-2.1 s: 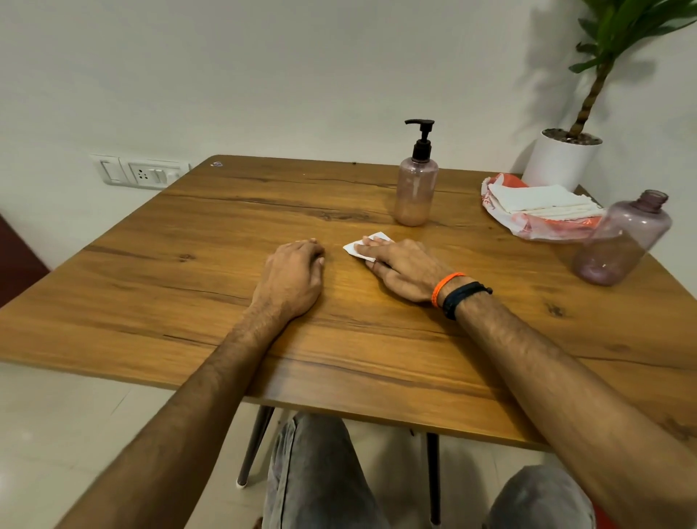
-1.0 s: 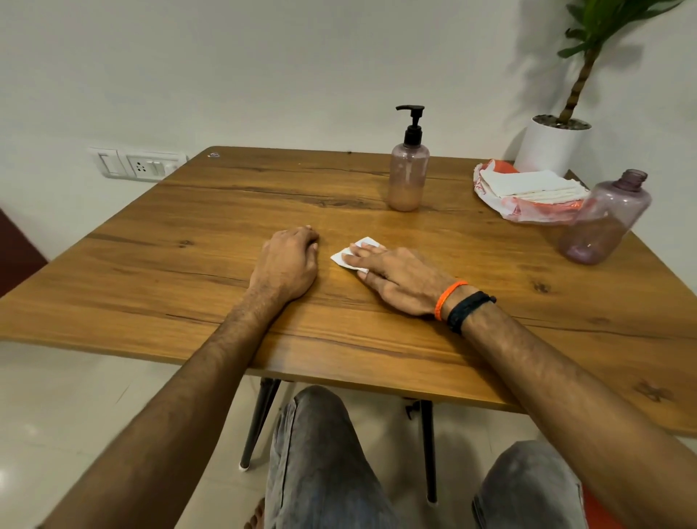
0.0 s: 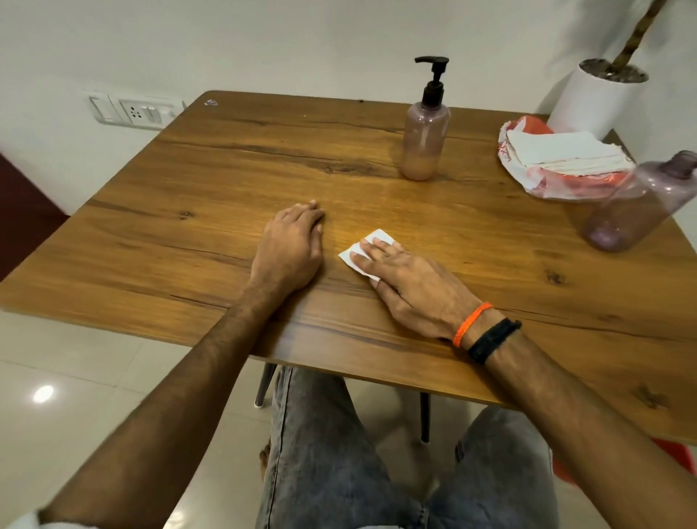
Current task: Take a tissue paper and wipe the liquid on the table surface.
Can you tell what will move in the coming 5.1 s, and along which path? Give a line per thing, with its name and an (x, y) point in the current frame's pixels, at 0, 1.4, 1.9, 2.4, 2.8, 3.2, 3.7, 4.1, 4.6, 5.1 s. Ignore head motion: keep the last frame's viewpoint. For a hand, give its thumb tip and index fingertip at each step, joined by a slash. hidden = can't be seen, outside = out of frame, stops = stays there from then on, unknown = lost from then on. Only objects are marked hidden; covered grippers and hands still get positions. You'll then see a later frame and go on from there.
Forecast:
folded white tissue paper: (369, 253) (410, 225) (362, 280) (390, 204) (357, 237) (400, 215) (356, 211) (373, 248) (358, 201) (388, 229)
right hand: (375, 276)/(353, 246) (431, 246)/(394, 216) (375, 296)/(337, 263) (408, 218)/(380, 192) (365, 255)/(333, 227) (409, 202)/(392, 190) (366, 229)/(335, 200) (377, 244)/(353, 234) (370, 220)/(340, 195) (390, 216)/(369, 211)

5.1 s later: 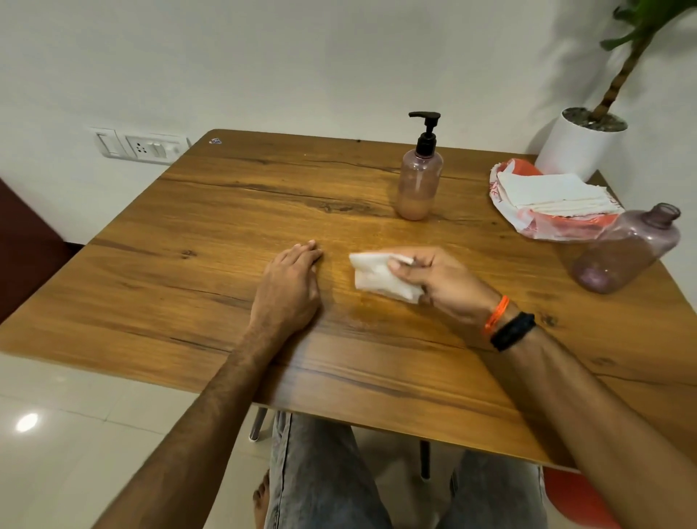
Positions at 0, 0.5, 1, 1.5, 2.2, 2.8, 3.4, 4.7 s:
folded white tissue paper: (386, 276) (383, 238) (357, 286) (382, 273) (368, 273) (374, 274) (373, 278) (359, 238)
left hand: (312, 268)/(318, 250) (313, 268)/(319, 250) (312, 269)/(320, 251) (316, 261)/(322, 244) (360, 258)/(349, 243) (361, 277)/(358, 261) (365, 266)/(363, 274) (309, 277)/(305, 256)
right hand: (388, 264)/(367, 258) (403, 254)/(368, 231) (359, 309)/(332, 274) (393, 257)/(368, 254) (381, 270)/(383, 258) (386, 273)/(382, 258) (389, 281)/(388, 253) (384, 256)/(357, 231)

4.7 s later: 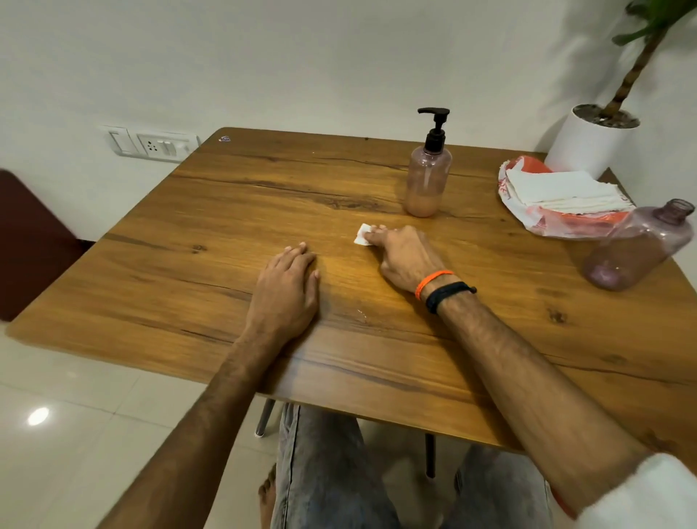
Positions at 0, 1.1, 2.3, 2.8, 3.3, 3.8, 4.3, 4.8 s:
folded white tissue paper: (366, 235) (353, 320) (377, 315) (380, 285) (359, 338) (348, 361) (341, 298) (387, 301)
right hand: (391, 253)/(364, 228) (398, 319)/(354, 315) (409, 338)/(374, 301) (414, 303)/(380, 278) (402, 342)/(366, 324) (389, 379)/(345, 360) (373, 318)/(333, 295) (426, 317)/(390, 293)

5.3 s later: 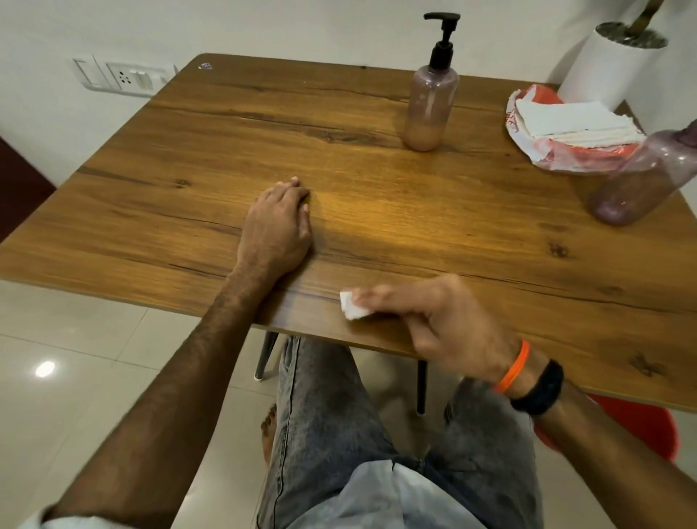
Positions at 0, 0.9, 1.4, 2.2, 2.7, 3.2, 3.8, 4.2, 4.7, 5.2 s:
folded white tissue paper: (355, 304) (433, 228) (398, 283) (382, 255) (333, 311) (314, 354) (336, 331) (333, 343) (370, 338) (397, 333)
right hand: (391, 311)/(359, 293) (469, 257)/(431, 223) (438, 296)/(408, 269) (420, 284)/(386, 248) (380, 323)/(341, 297) (367, 364)/(317, 351) (383, 336)/(342, 325) (376, 372)/(334, 350) (409, 381)/(371, 350) (434, 369)/(395, 342)

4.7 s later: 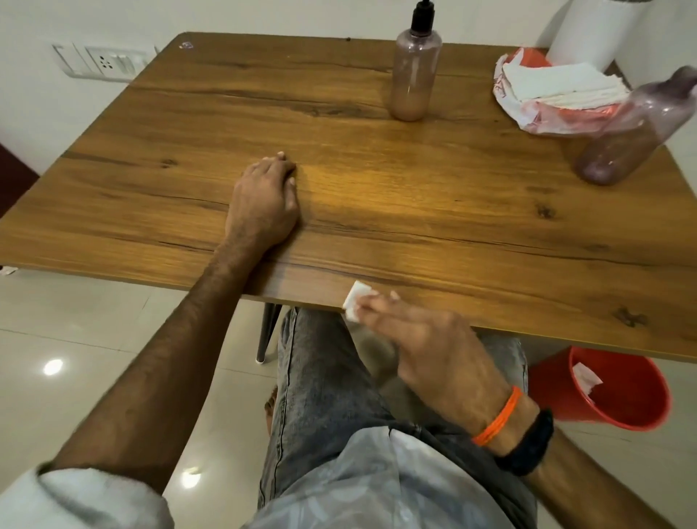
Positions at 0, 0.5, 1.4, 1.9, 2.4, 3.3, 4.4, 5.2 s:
folded white tissue paper: (358, 301) (384, 295) (411, 248) (399, 191) (405, 173) (405, 132) (374, 135) (337, 168)
right hand: (398, 341)/(359, 312) (421, 327)/(383, 304) (420, 248)/(412, 226) (418, 189)/(407, 172) (404, 165)/(411, 145) (427, 139)/(413, 134) (399, 147)/(370, 131) (366, 181)/(330, 165)

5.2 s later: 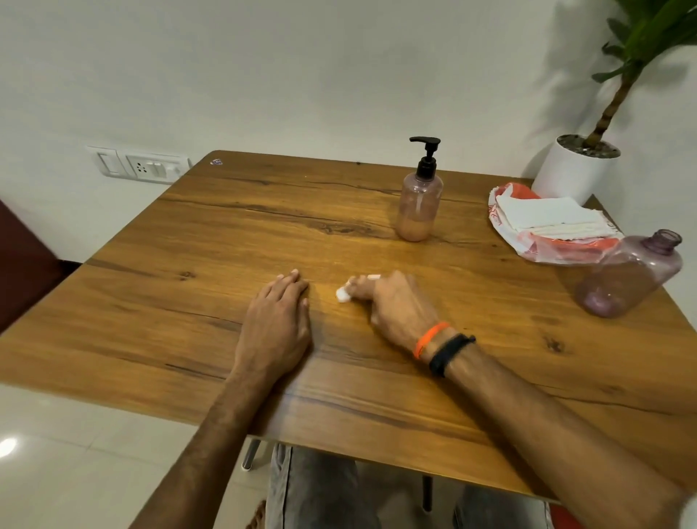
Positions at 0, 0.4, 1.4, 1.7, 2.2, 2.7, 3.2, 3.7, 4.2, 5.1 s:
folded white tissue paper: (348, 290) (368, 240) (323, 303) (358, 278) (361, 303) (386, 255) (406, 290) (432, 252) (437, 283) (418, 262)
right hand: (376, 304)/(342, 286) (393, 247)/(372, 233) (351, 313)/(316, 299) (388, 284)/(359, 271) (389, 313)/(352, 303) (410, 261)/(384, 251) (435, 301)/(402, 280) (457, 259)/(434, 240) (464, 297)/(437, 274) (436, 273)/(422, 262)

